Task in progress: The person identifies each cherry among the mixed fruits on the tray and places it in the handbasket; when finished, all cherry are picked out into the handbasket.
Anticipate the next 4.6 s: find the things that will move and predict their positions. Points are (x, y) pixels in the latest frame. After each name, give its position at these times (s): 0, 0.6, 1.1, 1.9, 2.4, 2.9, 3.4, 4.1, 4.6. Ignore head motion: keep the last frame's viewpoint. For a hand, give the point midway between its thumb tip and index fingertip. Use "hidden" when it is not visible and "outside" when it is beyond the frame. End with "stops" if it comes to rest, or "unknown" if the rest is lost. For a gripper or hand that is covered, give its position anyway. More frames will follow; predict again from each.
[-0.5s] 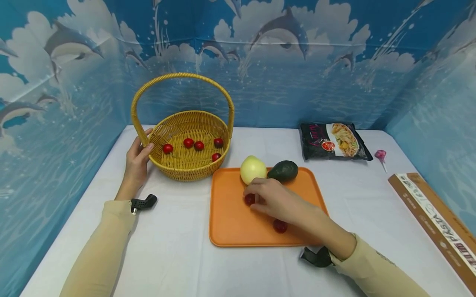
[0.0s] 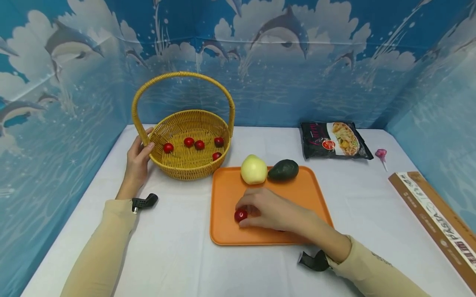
dark red cherry: (241, 215) (233, 203) (211, 163) (198, 161) stops
right hand: (246, 219) (235, 208) (213, 167) (207, 162) (232, 174) (257, 187) (277, 194) (289, 196) (281, 209)

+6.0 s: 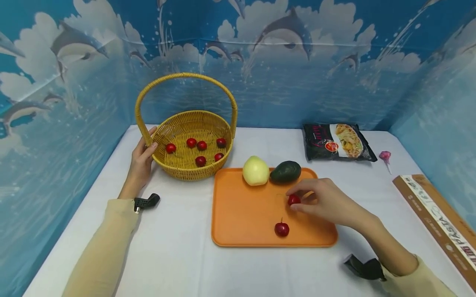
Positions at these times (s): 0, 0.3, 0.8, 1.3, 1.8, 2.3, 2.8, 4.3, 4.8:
dark red cherry: (295, 200) (291, 192) (273, 155) (237, 140) (214, 140) (212, 145) (210, 158) stops
right hand: (296, 203) (293, 195) (277, 157) (239, 141) (216, 140) (215, 144) (224, 151) (274, 209) (275, 225)

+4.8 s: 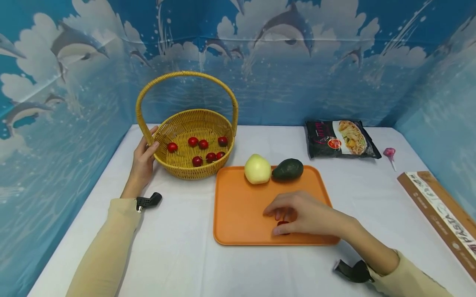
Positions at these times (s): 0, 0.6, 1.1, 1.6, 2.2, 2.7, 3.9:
dark red cherry: (283, 227) (283, 231) (280, 236) (276, 232) (247, 181) (222, 153) (214, 151)
right hand: (276, 224) (286, 233) (282, 240) (278, 235) (251, 184) (227, 155) (227, 152)

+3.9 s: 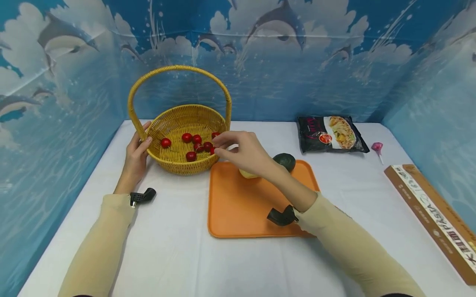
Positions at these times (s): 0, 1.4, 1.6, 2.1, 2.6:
right hand: (221, 147) (328, 162) (331, 169) (333, 172) (336, 171)

